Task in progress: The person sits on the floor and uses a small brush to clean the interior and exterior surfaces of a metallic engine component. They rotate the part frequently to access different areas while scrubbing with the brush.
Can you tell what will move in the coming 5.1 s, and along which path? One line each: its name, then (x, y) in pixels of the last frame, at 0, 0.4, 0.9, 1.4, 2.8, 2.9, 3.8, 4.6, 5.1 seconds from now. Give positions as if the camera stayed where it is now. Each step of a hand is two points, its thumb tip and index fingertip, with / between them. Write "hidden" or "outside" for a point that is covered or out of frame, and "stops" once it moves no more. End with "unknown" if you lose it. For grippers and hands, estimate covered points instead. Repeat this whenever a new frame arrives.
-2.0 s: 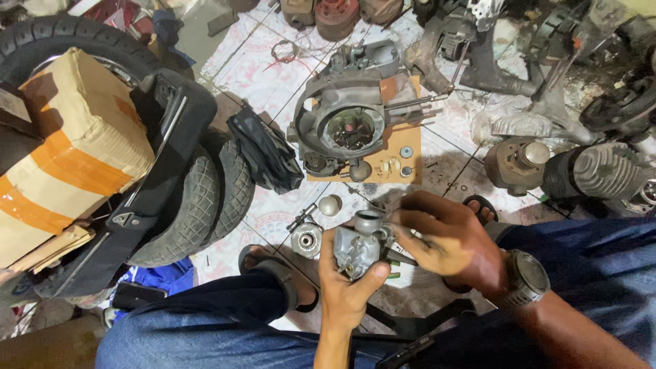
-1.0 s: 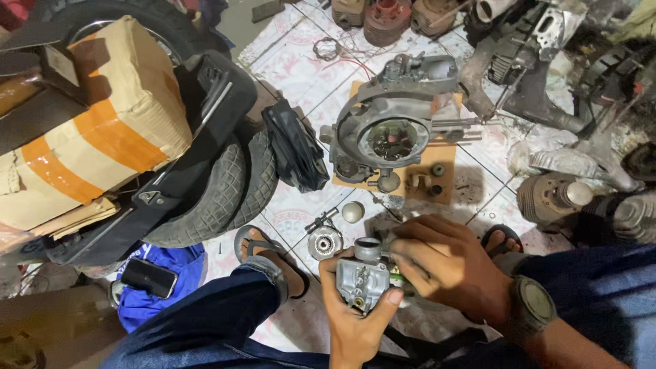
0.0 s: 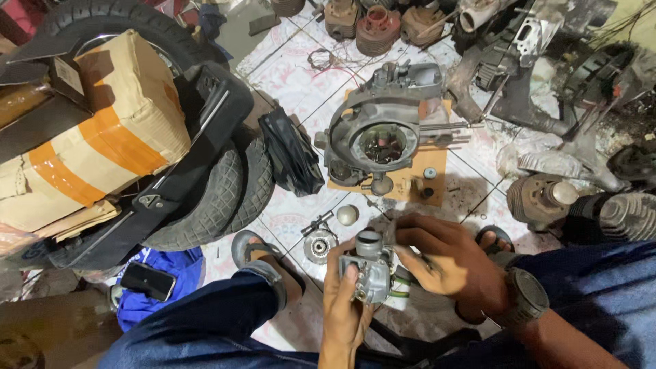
silver metal carburetor: (367, 271) (366, 275) (362, 269) (372, 263) (357, 265) (358, 264) (360, 266) (361, 266) (351, 267)
left hand: (354, 271)/(358, 250) (354, 272)/(364, 250) (371, 272)/(365, 249) (391, 280)/(372, 247) (381, 285)/(356, 245) (382, 283)/(357, 243) (386, 286)/(358, 245) (383, 281)/(353, 248) (376, 286)/(339, 255)
right hand: (399, 256)/(396, 249) (388, 260)/(387, 251) (397, 270)/(388, 247) (388, 262)/(395, 258) (409, 273)/(393, 269) (399, 285)/(390, 274) (424, 267)/(398, 260) (398, 258)/(395, 262) (394, 262)/(402, 259)

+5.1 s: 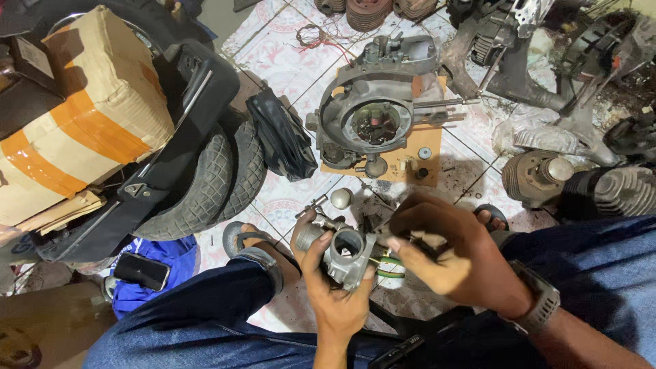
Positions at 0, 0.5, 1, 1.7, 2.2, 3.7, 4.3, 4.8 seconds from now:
small cleaning brush: (412, 244) (414, 250) (385, 246) (399, 244) (413, 253) hidden hidden (398, 246)
left hand: (370, 272)/(330, 241) (380, 271)/(332, 265) (377, 274)/(333, 278) (386, 271)/(337, 266) (383, 274)/(340, 256) (357, 284)/(324, 257) (356, 281)/(323, 255) (339, 299)/(322, 263)
right hand: (387, 247)/(395, 244) (392, 258)/(402, 245) (389, 286)/(390, 272) (394, 268)/(392, 257) (389, 257)/(391, 252) (408, 289)/(381, 273) (392, 279)/(382, 257) (390, 256)/(398, 246)

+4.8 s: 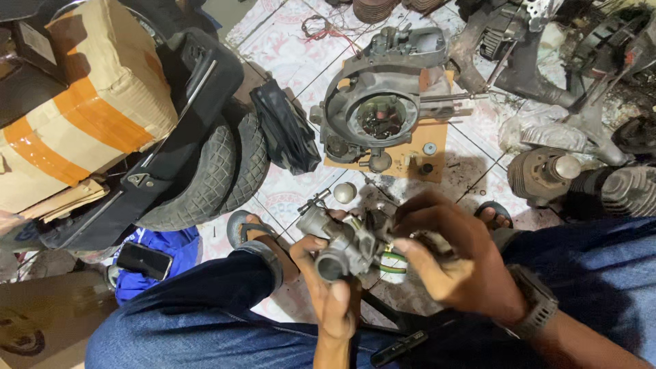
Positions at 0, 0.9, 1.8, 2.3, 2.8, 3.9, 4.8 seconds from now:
small cleaning brush: (403, 239) (405, 270) hidden hidden hidden (397, 259) (396, 256)
left hand: (342, 291)/(324, 255) (318, 300)/(315, 215) (331, 291)/(318, 215) (333, 290)/(317, 217) (331, 295)/(312, 218) (324, 294)/(318, 231) (328, 293)/(318, 234)
right hand: (395, 248)/(403, 238) (393, 280)/(381, 278) (396, 271)/(371, 273) (381, 284)/(366, 282) (394, 277)/(370, 275) (394, 273)/(374, 279) (402, 260)/(374, 263)

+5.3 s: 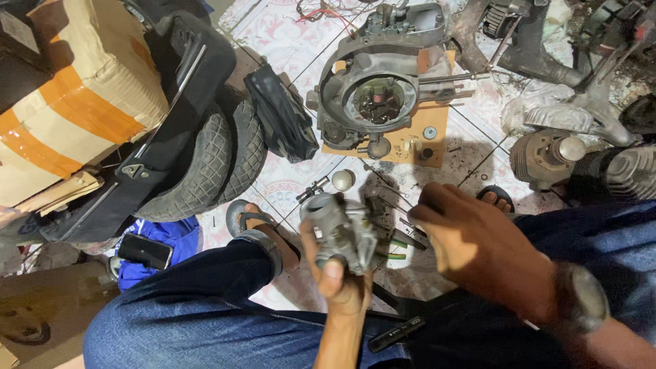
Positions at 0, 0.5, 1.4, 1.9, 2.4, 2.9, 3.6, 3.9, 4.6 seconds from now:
small cleaning brush: (412, 227) (405, 241) (417, 233) (400, 247) (415, 239) (403, 247) (396, 244) (411, 241) (422, 240)
left hand: (338, 271)/(316, 220) (334, 267)/(319, 214) (335, 274)/(317, 222) (341, 279)/(321, 223) (345, 278)/(324, 219) (341, 277)/(318, 222) (344, 280)/(319, 229) (337, 282)/(308, 218) (376, 276)/(337, 217)
right hand: (426, 252)/(422, 244) (375, 243)/(376, 243) (404, 240)/(406, 233) (378, 251)/(376, 251) (389, 243)/(399, 238) (383, 248)/(394, 252) (383, 255)/(376, 241) (392, 243)/(417, 246) (394, 239)/(395, 229)

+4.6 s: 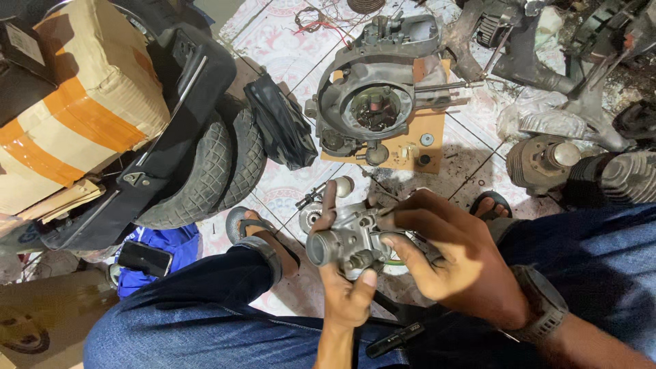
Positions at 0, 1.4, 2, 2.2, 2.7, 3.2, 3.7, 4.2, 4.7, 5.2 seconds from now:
silver metal carburetor: (347, 241) (360, 247) (364, 244) (358, 244) (352, 246) (358, 251) (354, 245) (351, 241) (358, 232) (347, 234)
small cleaning brush: (416, 244) (407, 233) (411, 230) (426, 238) (448, 235) (403, 243) (392, 237) (405, 238) (394, 231) hidden
left hand: (372, 279)/(334, 222) (392, 269)/(334, 222) (395, 265)/(335, 228) (389, 268)/(325, 220) (379, 281)/(318, 220) (395, 276)/(327, 230) (382, 269)/(328, 230) (380, 266)/(325, 219) (377, 270)/(340, 204) (343, 264)/(338, 218)
right hand: (389, 243)/(390, 233) (382, 242)/(399, 244) (388, 231)/(397, 231) (411, 249)/(412, 252) (410, 237)/(403, 236) (381, 243)/(384, 238) (376, 242)/(377, 239) (386, 245)/(379, 242) (392, 250)/(383, 234) (384, 253)/(373, 239)

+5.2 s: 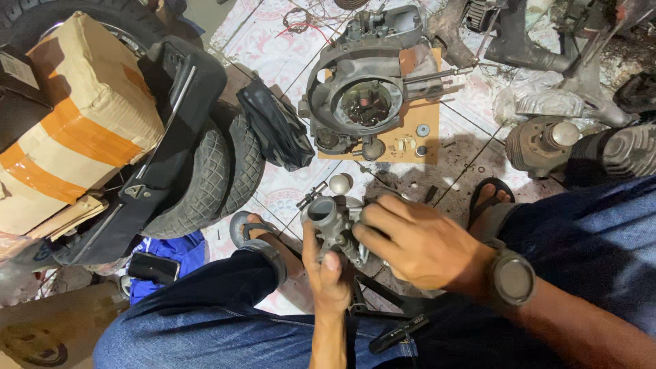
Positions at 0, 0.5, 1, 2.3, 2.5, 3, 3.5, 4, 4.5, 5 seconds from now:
silver metal carburetor: (336, 231) (330, 226) (333, 227) (338, 255) (343, 257) (339, 265) (335, 255) (344, 243) (337, 237) (346, 239)
small cleaning brush: hidden hidden hidden (411, 209) (412, 214) (409, 222) (402, 227) (404, 226) (400, 226) (400, 233)
left hand: (332, 261)/(327, 216) (328, 248)/(331, 213) (331, 250)/(327, 220) (304, 278)/(335, 218) (306, 278)/(331, 222) (300, 290)/(351, 227) (307, 284)/(335, 224) (316, 273)/(331, 229) (311, 263)/(336, 225) (300, 247)/(336, 220)
right hand: (371, 247)/(360, 234) (361, 242)/(351, 238) (362, 240)/(354, 231) (386, 213)/(389, 214) (386, 220)/(384, 217) (389, 229)/(394, 223) (380, 236)/(383, 232) (373, 232)/(382, 228) (370, 228)/(376, 228) (377, 231)/(369, 233)

